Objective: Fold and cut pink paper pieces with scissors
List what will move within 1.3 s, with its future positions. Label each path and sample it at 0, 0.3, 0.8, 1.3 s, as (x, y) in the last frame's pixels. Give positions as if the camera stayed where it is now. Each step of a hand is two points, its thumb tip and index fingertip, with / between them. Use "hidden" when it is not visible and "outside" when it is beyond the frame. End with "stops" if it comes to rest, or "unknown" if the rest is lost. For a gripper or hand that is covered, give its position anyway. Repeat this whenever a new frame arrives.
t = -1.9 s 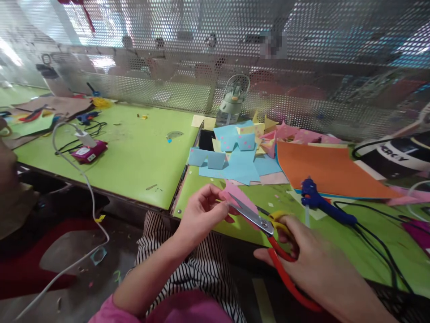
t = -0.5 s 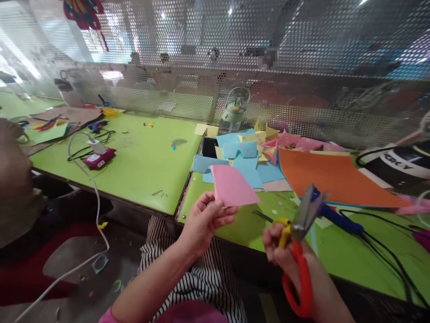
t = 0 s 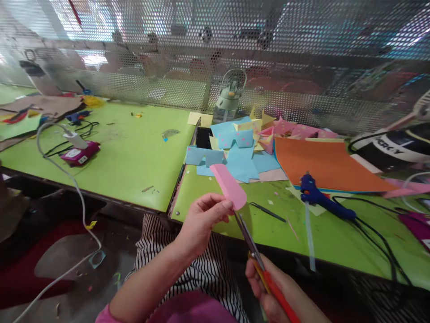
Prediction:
left hand: (233, 201)/(228, 203) (235, 201)/(231, 204) (241, 207)/(233, 204) (241, 211)/(231, 213)
right hand: (240, 276)/(247, 279) (253, 288)/(254, 278) (244, 271)/(247, 266) (254, 272)/(249, 267)

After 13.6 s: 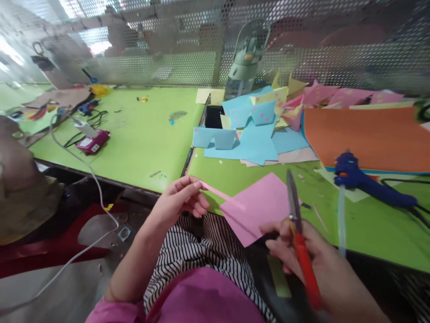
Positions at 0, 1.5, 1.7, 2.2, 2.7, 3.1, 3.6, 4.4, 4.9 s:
red and yellow handled scissors: (297, 228) (306, 209) (284, 205) (279, 187) stops
pink paper sheet: (259, 208) (260, 213) (256, 214) (266, 202) stops
narrow pink paper strip: (215, 191) (241, 168) (232, 165) (265, 187) (283, 178) (257, 199) (262, 210) (264, 216) (267, 208)
left hand: (202, 182)/(203, 190) (239, 169)/(232, 178) (229, 169)/(225, 176) (267, 189)/(256, 197) (256, 198)/(255, 206) (260, 192)/(265, 202) (266, 200)/(261, 209) (268, 224)/(264, 223) (267, 212)/(259, 215)
right hand: (262, 235)/(275, 235) (285, 228)/(292, 217) (290, 214)/(291, 203) (274, 179)/(271, 185) (304, 167)/(299, 175) (280, 229)/(258, 219) (262, 211)/(265, 219) (266, 205)/(265, 209) (274, 204)/(274, 211)

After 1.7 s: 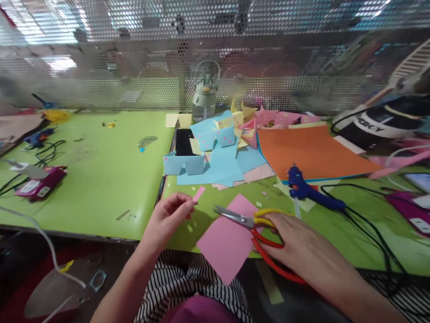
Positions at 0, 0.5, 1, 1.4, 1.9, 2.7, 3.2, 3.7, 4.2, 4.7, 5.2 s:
red and yellow handled scissors: (251, 223) (242, 211) stops
narrow pink paper strip: (198, 195) (228, 218) (242, 207) (222, 233) (229, 243) (231, 248) (232, 241) (234, 239) (235, 238) (231, 244) (231, 239)
left hand: (195, 201)/(194, 207) (230, 221)/(223, 227) (221, 233)/(223, 237) (223, 227)/(231, 232) (230, 234)/(229, 241) (236, 257)/(233, 254) (233, 245)/(228, 246) (228, 239)/(225, 244) (231, 241)/(227, 250) (231, 247)/(228, 252) (229, 241)/(231, 245)
right hand: (256, 234)/(256, 221) (233, 212)/(233, 214) (255, 197)/(254, 202) (245, 264)/(224, 258) (228, 246)/(232, 254) (230, 239)/(231, 241) (237, 238)/(239, 243) (240, 235)/(241, 239) (240, 234)/(240, 238) (236, 238)/(236, 247) (239, 242)/(238, 241)

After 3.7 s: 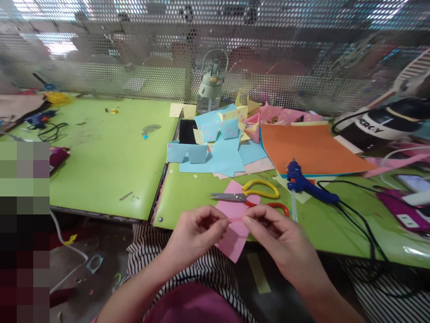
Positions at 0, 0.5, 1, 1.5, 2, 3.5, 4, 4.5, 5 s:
narrow pink paper strip: (235, 221) (236, 220) (232, 226) (232, 221) (231, 229) (236, 233) (230, 221) (231, 224) (229, 232)
left hand: (230, 220)/(226, 226) (233, 222)/(228, 231) (233, 228)/(229, 233) (231, 222)/(232, 228) (225, 219)/(228, 227) (238, 236)/(234, 241) (232, 227)/(227, 233) (234, 232)/(227, 239) (232, 224)/(227, 230)
right hand: (242, 216)/(242, 222) (242, 215)/(241, 220) (238, 220)/(238, 228) (240, 224)/(240, 221) (247, 233)/(241, 229) (235, 219)/(239, 227) (243, 230)/(235, 230) (252, 246)/(231, 247) (241, 240)/(234, 241)

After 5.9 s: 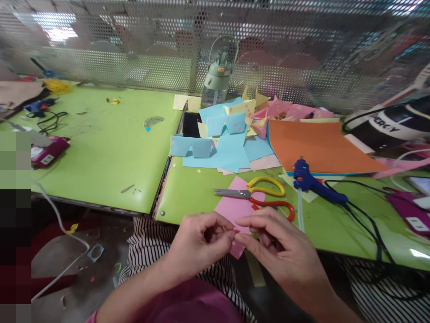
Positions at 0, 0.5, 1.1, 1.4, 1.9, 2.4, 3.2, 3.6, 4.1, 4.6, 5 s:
narrow pink paper strip: (236, 231) (241, 231) (240, 231) (241, 230) (243, 231) (241, 230) (241, 228) (237, 221) (237, 220) (238, 227) (241, 237)
left hand: (234, 233)/(233, 236) (232, 231)/(234, 230) (246, 236)/(239, 235) (243, 232)/(237, 235) (248, 231)/(237, 236) (244, 232)/(236, 233) (240, 227)/(238, 233) (228, 216)/(229, 225) (238, 218)/(231, 226) (242, 223)/(235, 231) (242, 234)/(233, 242)
right hand: (238, 230)/(237, 226) (246, 231)/(241, 230) (245, 227)/(249, 234) (244, 227)/(246, 232) (247, 226)/(244, 230) (244, 225)/(245, 233) (243, 221)/(246, 232) (243, 214)/(245, 225) (245, 217)/(238, 219) (242, 222)/(240, 228) (239, 236)/(233, 233)

